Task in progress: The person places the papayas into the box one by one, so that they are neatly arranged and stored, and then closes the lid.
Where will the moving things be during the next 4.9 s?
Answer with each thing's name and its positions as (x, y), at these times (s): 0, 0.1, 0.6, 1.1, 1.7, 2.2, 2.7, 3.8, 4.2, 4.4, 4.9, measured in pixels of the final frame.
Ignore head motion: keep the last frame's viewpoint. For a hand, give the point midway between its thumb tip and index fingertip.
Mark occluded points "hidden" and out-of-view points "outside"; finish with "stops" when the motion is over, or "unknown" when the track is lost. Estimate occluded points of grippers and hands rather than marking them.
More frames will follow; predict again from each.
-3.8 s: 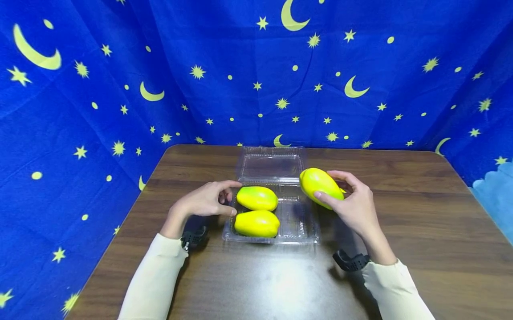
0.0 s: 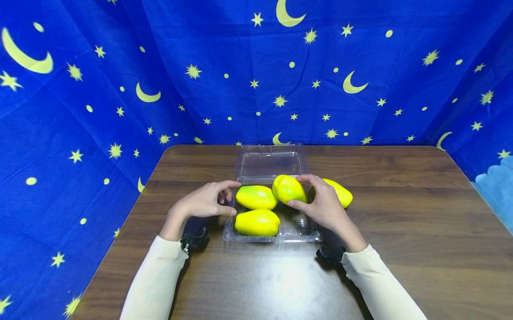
right hand: (291, 191) (292, 192) (293, 192) (291, 192) (294, 190) (304, 185) (319, 179) (328, 181) (328, 184) (328, 185) (325, 189)

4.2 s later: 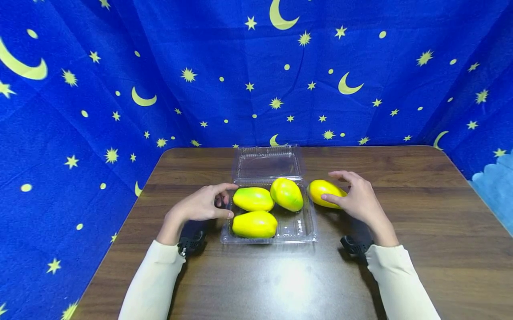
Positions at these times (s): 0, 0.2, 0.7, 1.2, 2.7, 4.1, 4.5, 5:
yellow papaya: (328, 194) (328, 194) (328, 193) (328, 192) (329, 189) (330, 180) (326, 181) (317, 184)
right hand: (324, 185) (324, 186) (322, 190) (321, 191) (324, 187) (327, 177) (323, 177) (313, 182)

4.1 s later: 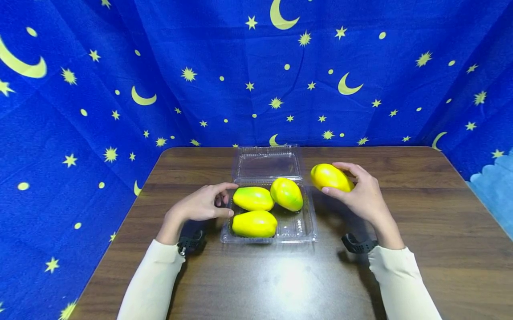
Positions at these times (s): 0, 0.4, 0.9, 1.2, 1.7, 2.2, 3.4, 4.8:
yellow papaya: (331, 180) (327, 180) (318, 182) (311, 186) (299, 196) (289, 206) (287, 215) (286, 215)
right hand: (327, 177) (323, 177) (313, 182) (305, 187) (293, 196) (283, 206) (283, 218) (283, 214)

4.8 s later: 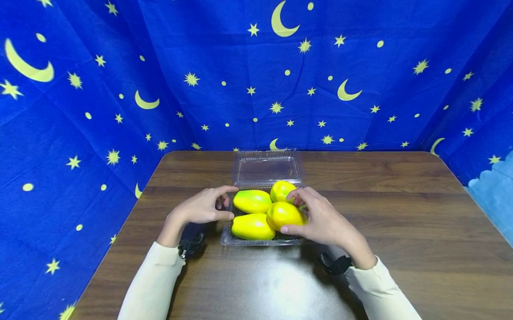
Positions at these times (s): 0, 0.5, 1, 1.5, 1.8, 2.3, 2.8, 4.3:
right hand: (283, 216) (289, 202) (293, 189) (302, 175) (303, 176) (301, 179) (300, 181) (299, 177)

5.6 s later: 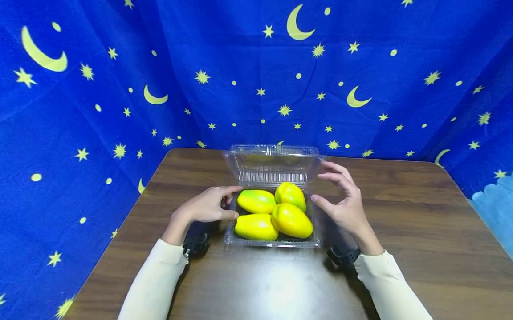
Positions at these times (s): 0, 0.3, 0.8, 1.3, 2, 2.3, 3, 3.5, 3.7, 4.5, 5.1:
clear plastic box with hinged lid: (273, 196) (273, 199) (273, 203) (274, 208) (274, 210) stops
left hand: (239, 203) (239, 202) (238, 202) (220, 193) (225, 202) (225, 206) (225, 219) (225, 221) (225, 220) (226, 221) (227, 225)
right hand: (315, 187) (318, 190) (329, 193) (328, 202) (321, 215) (321, 219) (322, 229) (323, 226) (322, 224) (320, 224) (318, 229)

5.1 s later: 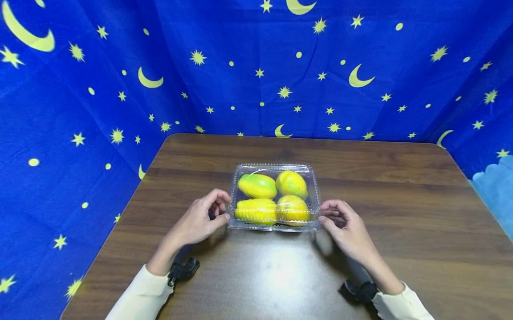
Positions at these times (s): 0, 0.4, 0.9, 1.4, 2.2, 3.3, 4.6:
right hand: (319, 213) (318, 217) (317, 219) (316, 221) (316, 222) stops

